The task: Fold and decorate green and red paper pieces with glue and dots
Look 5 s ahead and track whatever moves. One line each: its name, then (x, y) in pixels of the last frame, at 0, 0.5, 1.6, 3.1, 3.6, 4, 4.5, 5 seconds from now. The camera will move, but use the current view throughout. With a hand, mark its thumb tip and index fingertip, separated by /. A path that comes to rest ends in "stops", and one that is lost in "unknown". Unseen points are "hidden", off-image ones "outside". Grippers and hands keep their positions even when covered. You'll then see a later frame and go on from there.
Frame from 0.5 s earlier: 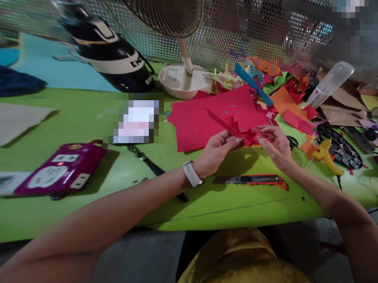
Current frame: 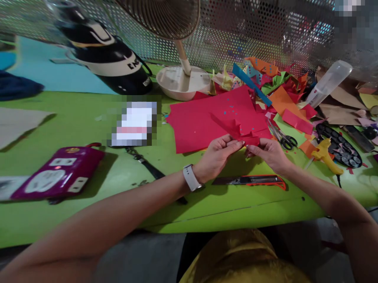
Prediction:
folded red paper piece: (237, 132) (238, 132) (241, 131) (246, 147) (242, 135) (238, 128) (241, 136) (239, 131)
left hand: (246, 143)/(245, 142) (245, 143)/(242, 142) (250, 146)/(247, 151) (234, 132)/(228, 134) (246, 141)/(245, 141) (236, 132)/(233, 132) (244, 142)/(241, 141) (248, 145)/(243, 144)
right hand: (246, 147)/(246, 148) (249, 143)/(250, 151) (250, 145)/(258, 154) (255, 156)/(259, 162) (244, 153)/(245, 155) (258, 144)/(251, 137) (253, 157)/(242, 158) (247, 151)/(246, 152)

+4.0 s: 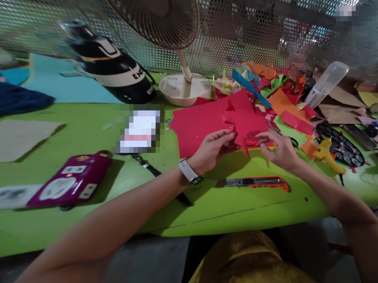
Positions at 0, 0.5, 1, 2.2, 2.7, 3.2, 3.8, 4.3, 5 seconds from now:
folded red paper piece: (239, 131) (242, 138) (240, 134) (237, 136) (236, 137) (238, 139) (238, 139) (236, 141) (235, 141)
left hand: (237, 134)/(234, 135) (245, 145)/(243, 144) (249, 147)/(245, 146) (249, 150)/(245, 149) (249, 150)/(245, 146) (251, 153)/(249, 148) (250, 154)/(248, 149) (248, 149)/(248, 149) (250, 151)/(250, 153)
right hand: (259, 146)/(252, 139) (255, 158)/(244, 160) (248, 153)/(248, 154) (251, 157)/(246, 157) (248, 150)/(251, 152) (248, 151)/(254, 152) (247, 151)/(253, 152) (245, 154)/(252, 154) (246, 154)/(252, 154)

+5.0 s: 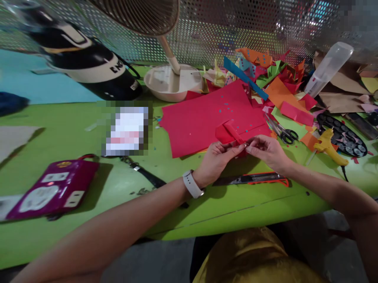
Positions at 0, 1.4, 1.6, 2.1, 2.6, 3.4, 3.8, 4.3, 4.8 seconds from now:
folded red paper piece: (231, 137) (229, 135) (228, 132) (229, 134) (227, 130) (228, 131) (231, 131) stops
metal tweezers: (273, 123) (273, 123) (273, 123) (273, 123) (273, 123) (275, 124) (273, 114) (267, 126) (258, 144)
left hand: (247, 146)/(247, 149) (241, 141)/(236, 139) (241, 141)/(237, 138) (232, 133)/(230, 134) (235, 134)/(232, 132) (239, 139)/(237, 135) (240, 141)/(239, 136) (237, 138)/(236, 135) (241, 139)/(239, 137)
right hand: (243, 150)/(250, 150) (241, 151)/(245, 156) (242, 150)/(246, 155) (245, 148)/(250, 153) (288, 129)/(288, 129) (281, 128)/(281, 125) (275, 126)/(279, 125) (274, 136)/(265, 128) (264, 144)/(260, 145)

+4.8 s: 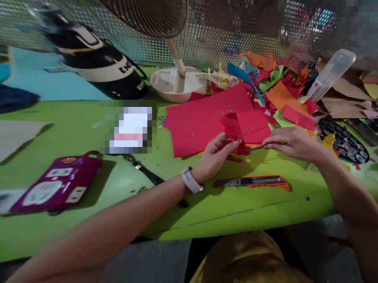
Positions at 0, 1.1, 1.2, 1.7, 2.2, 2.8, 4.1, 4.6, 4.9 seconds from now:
folded red paper piece: (234, 132) (234, 132) (235, 130) (238, 134) (236, 134) (236, 134) (240, 159) (254, 138) (256, 139)
metal tweezers: (260, 147) (255, 150) (255, 149) (253, 152) (253, 152) (253, 152) (268, 161) stops
left hand: (242, 141)/(240, 139) (246, 146)/(241, 146) (246, 146)/(242, 146) (249, 149)/(243, 149) (248, 147)/(242, 151) (248, 147)/(236, 153) (247, 148)/(249, 136) (245, 146)/(246, 140) (249, 151)/(249, 139)
right hand: (266, 147)/(261, 148) (260, 149)/(255, 149) (260, 149)/(255, 149) (259, 152)/(253, 152) (259, 152)/(254, 151) (260, 152)/(254, 152) (255, 144)/(254, 149) (271, 128)/(260, 125) (271, 129)/(260, 125)

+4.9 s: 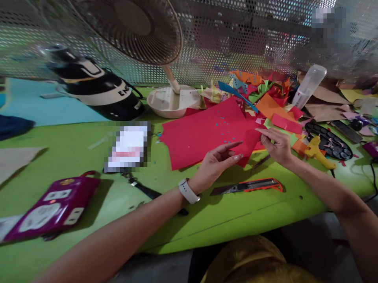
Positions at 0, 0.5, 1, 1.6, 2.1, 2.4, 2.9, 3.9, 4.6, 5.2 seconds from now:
folded red paper piece: (248, 145) (246, 147) (251, 163) (249, 156) (250, 159) (250, 159) (251, 160) (247, 153) (248, 155) (254, 153)
left hand: (242, 157)/(241, 146) (237, 163)/(237, 163) (235, 163)/(240, 164) (245, 159)/(246, 159) (247, 161)/(247, 163) (245, 162)/(244, 165) (243, 162)/(244, 168) (248, 164)/(248, 171) (243, 168)/(243, 175) (237, 156)/(232, 137)
right hand: (260, 135)/(251, 132) (266, 147)/(255, 128) (244, 159)/(248, 161) (244, 157)/(252, 157) (247, 162)/(247, 164) (249, 163)/(247, 165) (249, 162)/(247, 164) (243, 158)/(256, 159) (246, 160)/(256, 161) (251, 155)/(255, 156)

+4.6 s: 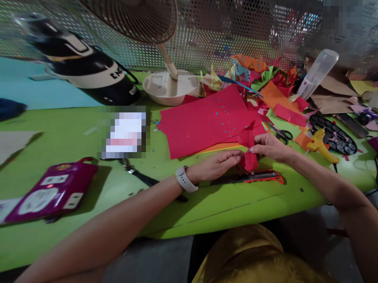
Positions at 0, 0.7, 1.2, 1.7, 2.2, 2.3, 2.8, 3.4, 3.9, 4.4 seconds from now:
folded red paper piece: (249, 146) (255, 145) (243, 129) (233, 122) (240, 127) (239, 127) (236, 122) (235, 124) stops
left hand: (244, 160)/(244, 166) (237, 147)/(232, 127) (238, 140)/(234, 144) (237, 138)/(234, 140) (218, 120)/(217, 117) (219, 120)/(218, 113) (225, 126)/(226, 126) (226, 122)/(224, 122) (215, 131)/(215, 132) (217, 134)/(218, 135)
right hand: (247, 151)/(257, 152) (252, 146)/(256, 148) (259, 122)/(253, 128) (245, 139)/(246, 137) (256, 125)/(256, 129) (255, 124)/(254, 126) (248, 121)/(247, 123) (248, 120)/(244, 115) (281, 147)/(276, 142) (274, 156)/(266, 154)

